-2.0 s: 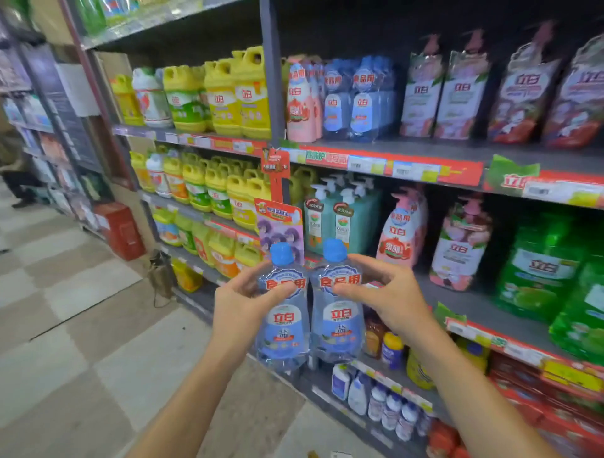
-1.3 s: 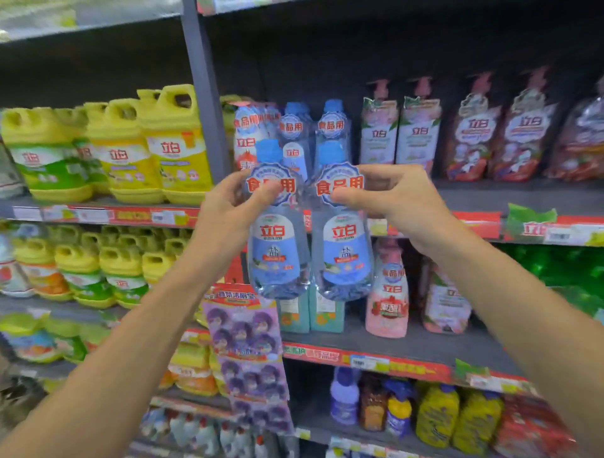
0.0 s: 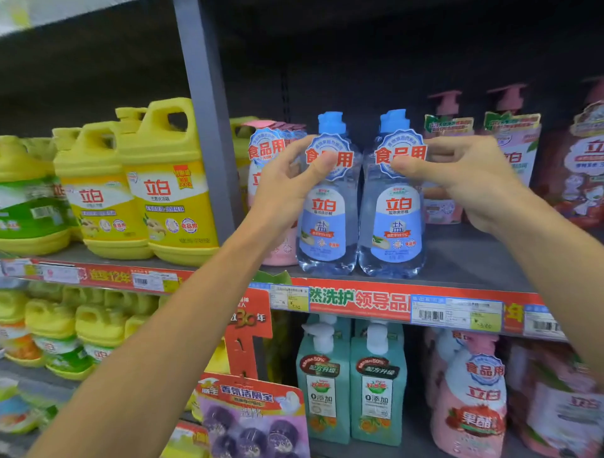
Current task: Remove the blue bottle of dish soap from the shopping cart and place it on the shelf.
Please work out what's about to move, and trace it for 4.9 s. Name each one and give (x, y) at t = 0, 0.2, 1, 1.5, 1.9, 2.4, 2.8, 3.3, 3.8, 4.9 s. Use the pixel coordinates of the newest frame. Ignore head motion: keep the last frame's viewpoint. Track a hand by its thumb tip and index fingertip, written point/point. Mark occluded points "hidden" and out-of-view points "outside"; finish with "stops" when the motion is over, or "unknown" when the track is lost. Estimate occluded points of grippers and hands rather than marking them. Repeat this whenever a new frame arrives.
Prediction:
blue dish soap bottle: (394, 201) (392, 197) (393, 200) (396, 198) (398, 197) (399, 198) (399, 198) (398, 195) (387, 193) (379, 231)
left hand: (340, 153)/(328, 141) (327, 157)/(310, 146) (344, 255)/(290, 198) (347, 244)/(298, 188) (347, 241)/(302, 191) (346, 239)/(303, 196) (349, 267)/(319, 237) (346, 279)/(318, 250) (342, 282)/(317, 252) outside
right hand: (392, 162)/(395, 152) (395, 161)/(396, 151) (366, 257)/(428, 182) (371, 261)/(427, 193) (373, 261)/(426, 193) (376, 260)/(427, 193) (377, 259)/(428, 199) (379, 255)/(419, 214) (371, 248)/(413, 224) outside

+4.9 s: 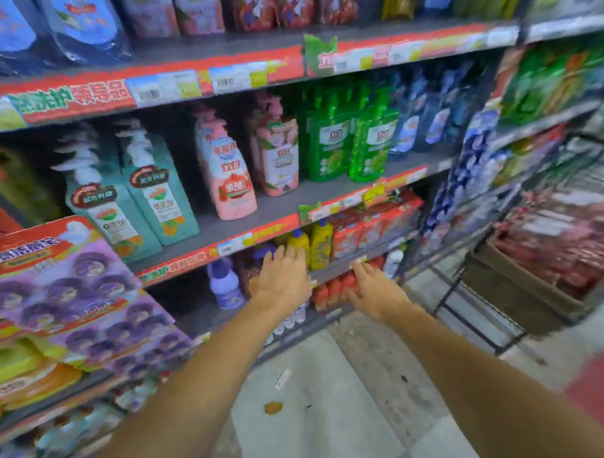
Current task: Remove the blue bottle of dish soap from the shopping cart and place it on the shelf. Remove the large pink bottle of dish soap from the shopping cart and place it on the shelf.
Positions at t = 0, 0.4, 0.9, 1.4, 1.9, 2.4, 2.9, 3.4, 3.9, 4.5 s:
large pink pump bottle of dish soap: hidden (573, 208) (573, 208) (573, 208) (573, 208) (573, 208) (570, 205) (569, 215) (583, 221) (594, 222)
large pink pump bottle of dish soap: hidden (591, 202) (591, 202) (591, 202) (591, 202) (591, 202) (583, 202) (576, 208) (593, 229) outside
left hand: (308, 274)/(298, 251) (503, 309)/(489, 290) outside outside outside outside/(596, 202) (593, 198)/(566, 197) (596, 197)/(561, 213) outside/(567, 219) outside/(587, 209)
right hand: (347, 287)/(355, 259) (521, 315)/(526, 291) outside outside outside outside (601, 194)/(599, 194) (582, 200)/(591, 197) (599, 211)/(577, 224) outside

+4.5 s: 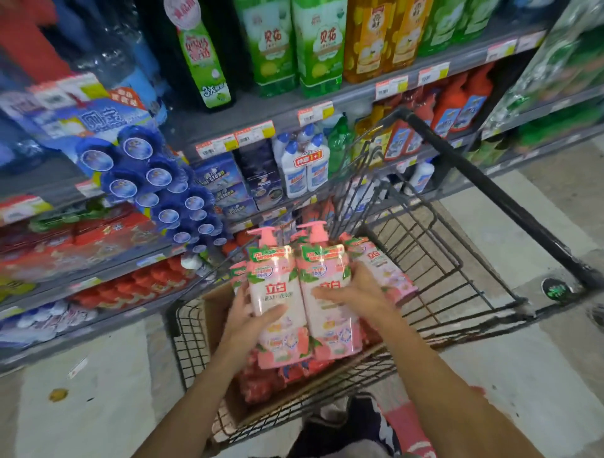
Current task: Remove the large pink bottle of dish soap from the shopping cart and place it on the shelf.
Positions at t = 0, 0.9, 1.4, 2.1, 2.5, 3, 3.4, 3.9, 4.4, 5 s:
large pink pump bottle of dish soap: (277, 302) outside hidden hidden hidden hidden hidden hidden hidden hidden
large pink pump bottle of dish soap: (328, 296) outside outside hidden hidden hidden hidden hidden hidden hidden
left hand: (284, 312)/(261, 284) outside unknown
right hand: (315, 297)/(336, 276) outside unknown

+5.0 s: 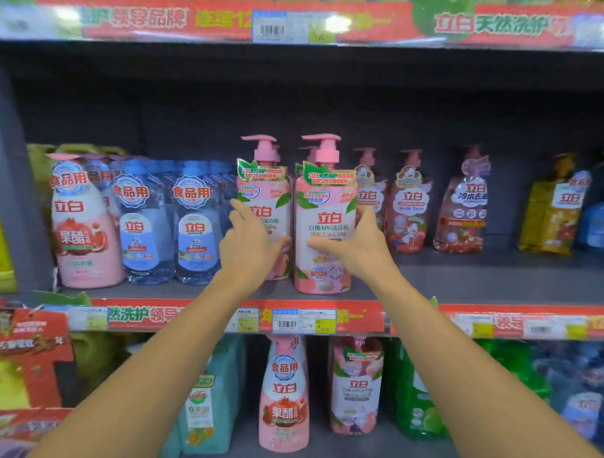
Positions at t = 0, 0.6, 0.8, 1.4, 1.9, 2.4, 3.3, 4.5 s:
large pink pump bottle of dish soap: (325, 225) (327, 222) (329, 227) (328, 219) (326, 221) (315, 216) (303, 207) (285, 214)
left hand: (291, 233)/(233, 193) (287, 227)/(238, 195) (286, 228)/(241, 200) (271, 231)/(246, 205) (275, 271)/(255, 287) (275, 269)/(258, 289) (271, 274)/(259, 298) (327, 355)/(330, 313)
right hand: (308, 243)/(343, 216) (313, 240)/(343, 215) (318, 244)/(346, 219) (318, 241)/(346, 218) (317, 243)/(345, 223) (306, 237)/(337, 227) (301, 235)/(327, 224) (336, 366)/(346, 328)

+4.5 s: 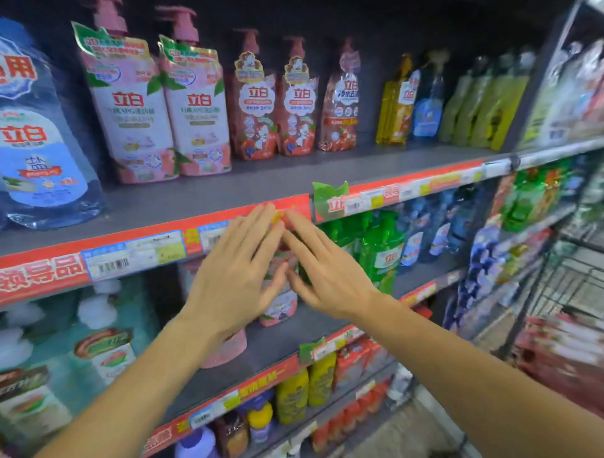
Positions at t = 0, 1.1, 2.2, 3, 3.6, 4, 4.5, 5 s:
large pink pump bottle of dish soap: hidden (577, 334) (577, 334) (577, 334) (585, 341) outside outside outside
left hand: (281, 256)/(273, 217) outside outside outside/(598, 329) (577, 319)/(543, 334) (599, 332)/(563, 331) outside outside
right hand: (287, 265)/(286, 230) outside outside outside (599, 326)/(592, 321) outside outside outside

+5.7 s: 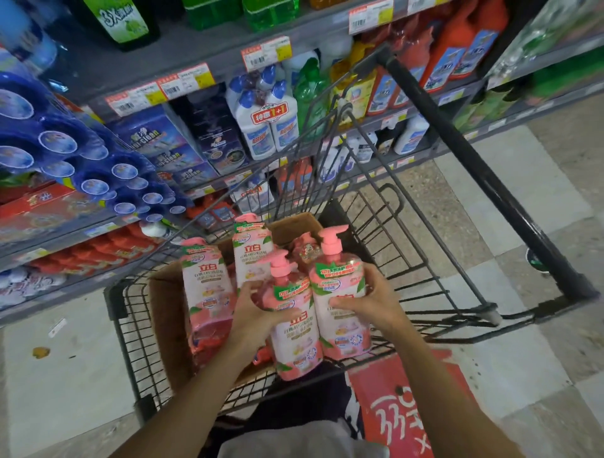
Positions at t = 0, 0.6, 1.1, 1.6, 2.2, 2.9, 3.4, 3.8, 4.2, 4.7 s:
large pink pump bottle of dish soap: (292, 321) (101, 387) outside hidden hidden hidden hidden hidden hidden hidden
large pink pump bottle of dish soap: (341, 302) (166, 346) outside hidden hidden hidden hidden hidden hidden hidden
left hand: (301, 317)/(271, 286) (77, 410)/(44, 353) outside unknown
right hand: (331, 306)/(347, 272) (150, 362)/(161, 299) outside unknown

